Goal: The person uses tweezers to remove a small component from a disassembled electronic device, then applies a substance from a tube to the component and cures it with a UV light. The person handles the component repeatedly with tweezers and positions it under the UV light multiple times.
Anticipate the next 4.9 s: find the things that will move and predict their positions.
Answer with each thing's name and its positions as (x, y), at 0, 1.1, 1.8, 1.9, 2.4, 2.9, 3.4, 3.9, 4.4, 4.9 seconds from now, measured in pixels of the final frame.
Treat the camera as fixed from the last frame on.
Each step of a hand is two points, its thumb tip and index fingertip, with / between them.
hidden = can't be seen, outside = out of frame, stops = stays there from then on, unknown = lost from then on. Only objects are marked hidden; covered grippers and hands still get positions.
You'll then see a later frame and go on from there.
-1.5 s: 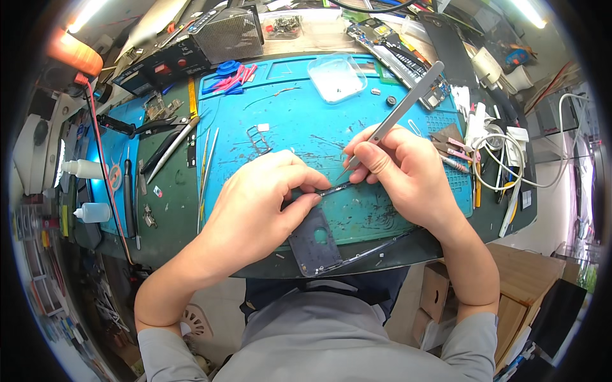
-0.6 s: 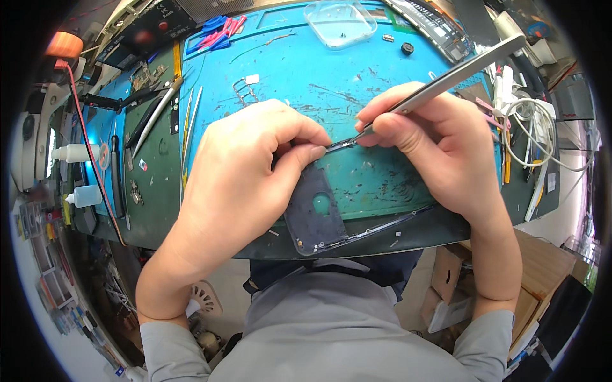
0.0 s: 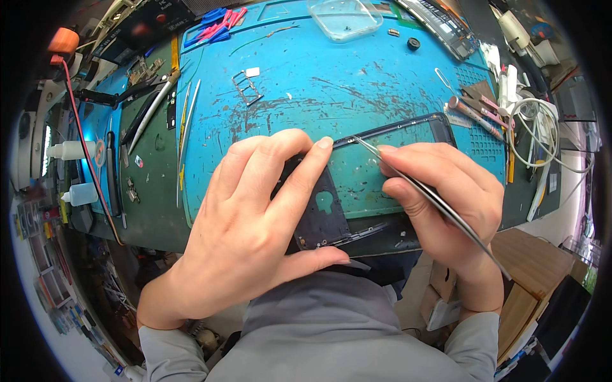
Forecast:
long silver tweezers: (428, 194) (444, 192) (459, 140) (462, 136) (449, 113) (445, 107) (457, 92) (452, 112) (457, 124) (477, 126)
dark phone mid-frame: (368, 186) (368, 188) (371, 194) stops
left hand: (325, 258)/(330, 147) (330, 251)/(326, 144) (311, 252)/(330, 153) (309, 254)/(330, 155) (312, 257)/(324, 167) (312, 256)/(319, 171) (315, 254)/(319, 171) (320, 259)/(321, 170) (321, 260)/(325, 161) (316, 268)/(313, 164)
right hand: (379, 187)/(385, 150) (376, 187)/(380, 149) (412, 155)/(406, 107) (413, 146)/(405, 102) (390, 143)/(384, 128) (386, 140)/(379, 127) (390, 110)/(388, 97) (396, 124)/(389, 97) (394, 126)/(384, 94) (411, 127)/(405, 88)

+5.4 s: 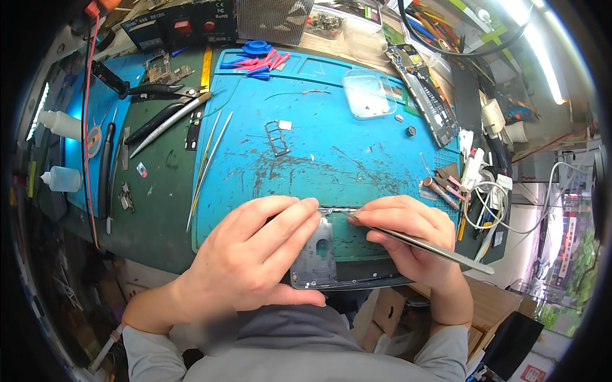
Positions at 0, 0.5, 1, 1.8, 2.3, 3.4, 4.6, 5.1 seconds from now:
long silver tweezers: (419, 244) (405, 253) (384, 280) (419, 215) (417, 209) (411, 181) (407, 199) (444, 234)
dark phone mid-frame: (354, 247) (353, 248) (354, 248) (355, 246) hidden (354, 248) (332, 236) (328, 252)
tiny metal component: hidden hidden hidden hidden (329, 204) (336, 166) hidden hidden
left hand: (315, 299)/(311, 215) (320, 300)/(312, 215) (321, 300)/(312, 217) (305, 291)/(314, 223) unknown
right hand: (361, 238)/(360, 216) (359, 239)/(354, 219) (364, 253)/(349, 232) (366, 225)/(364, 203) (363, 219)/(361, 199) (373, 181)/(374, 160) (381, 198)/(379, 167) (435, 207)/(440, 180)

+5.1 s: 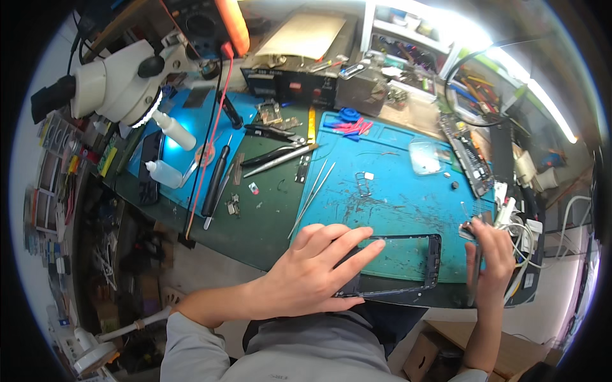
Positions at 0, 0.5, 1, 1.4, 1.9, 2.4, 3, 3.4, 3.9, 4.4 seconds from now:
long silver tweezers: (475, 263) (454, 258) stops
dark phone mid-frame: (390, 265) (415, 319) (519, 304) (502, 318) (497, 158) stops
white toothbrush: (518, 275) (518, 275) (518, 275) (518, 275) (518, 275) (518, 275) (524, 266) (476, 289) (439, 247) (440, 244)
left hand: (353, 302)/(375, 246) (361, 326)/(406, 287) (359, 283)/(378, 241) (366, 276)/(382, 236) (364, 265)/(380, 228) (357, 264)/(361, 255) (359, 261)/(377, 245) (382, 257)/(404, 219) stops
right hand: (470, 242)/(473, 220) (446, 301)/(439, 287) (520, 325)/(515, 316) (516, 328)/(509, 317) (495, 166)/(487, 167) (525, 267)/(519, 272) (518, 286)/(528, 274) (478, 316)/(487, 294) (445, 275)/(447, 251) (458, 267)/(454, 243)

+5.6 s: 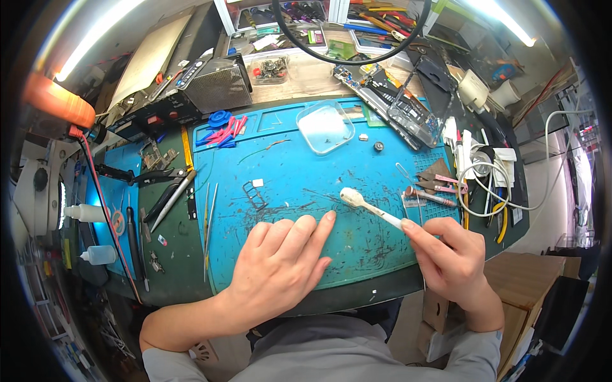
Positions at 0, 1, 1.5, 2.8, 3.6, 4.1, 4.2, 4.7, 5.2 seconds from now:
long silver tweezers: (413, 215) (413, 215) (413, 215) (389, 266) (392, 263) (391, 257) stops
white toothbrush: (390, 219) (429, 209) (459, 201) stops
tiny metal component: hidden (332, 207) hidden hidden (327, 245) stops
left hand: (317, 264)/(330, 218) (316, 262)/(328, 218) (316, 225)/(338, 189) (310, 254)/(327, 232) (310, 287)/(319, 251) stops
right hand: (419, 245)/(401, 224) (446, 232)/(445, 211) (424, 243)/(433, 214) (369, 268)/(365, 239) (371, 267)/(362, 254) stops

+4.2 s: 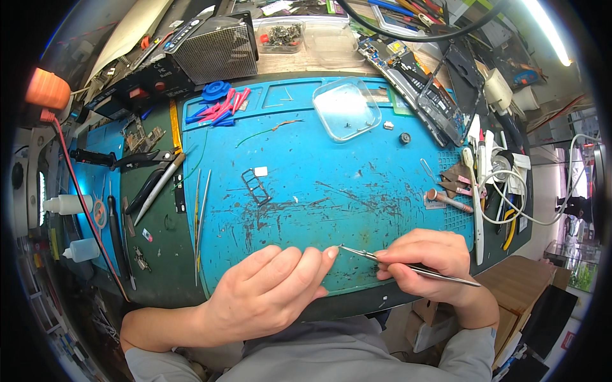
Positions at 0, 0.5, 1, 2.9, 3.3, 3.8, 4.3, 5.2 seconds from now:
long silver tweezers: (411, 266) (412, 267) (416, 265) (401, 245) stops
tweezers with yellow band: (199, 224) (199, 224) (199, 224) (205, 206) (270, 269) (432, 272) (410, 277) (503, 288)
left hand: (312, 288)/(327, 251) (313, 287)/(327, 251) (313, 287)/(327, 251) (216, 222)/(195, 191) (260, 293)/(238, 273) (311, 263)/(317, 251) (321, 278)/(330, 246) (313, 295)/(329, 292)
right hand: (385, 270)/(376, 255) (386, 269)/(375, 256) (389, 270)/(380, 255) (343, 264)/(335, 252) (312, 294)/(278, 292) (403, 266)/(398, 250) (375, 262)/(381, 250) (497, 275)/(505, 267)

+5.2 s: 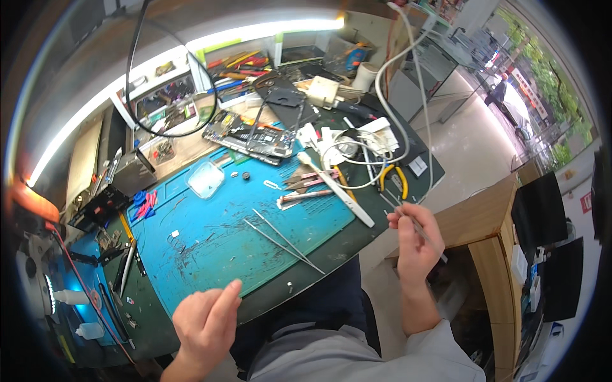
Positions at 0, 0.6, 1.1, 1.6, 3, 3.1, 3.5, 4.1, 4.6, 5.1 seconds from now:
tweezers with yellow band: (416, 226) (430, 205) (426, 185) (439, 202) (390, 139) (394, 142) (398, 141) (418, 166) (433, 199) (405, 210)
crumpled white cloth: (307, 136) (307, 136) (304, 135) (342, 129) (319, 154) stops
left hand: (234, 299)/(236, 289) (299, 138)/(298, 131) (291, 125)/(294, 125) (322, 98)/(327, 101) (359, 123)/(369, 112) (361, 126)/(371, 114) (368, 130)/(374, 124) (363, 121)/(369, 113) (277, 213)/(271, 203) (122, 315)/(116, 309)
right hand: (397, 221)/(397, 210) (416, 198)/(415, 188) (413, 175)/(413, 166) (423, 192)/(423, 181) (383, 130)/(379, 129) (386, 130)/(381, 128) (390, 132)/(383, 129) (407, 150)/(406, 146) (427, 191)/(428, 174) (389, 200)/(384, 179)

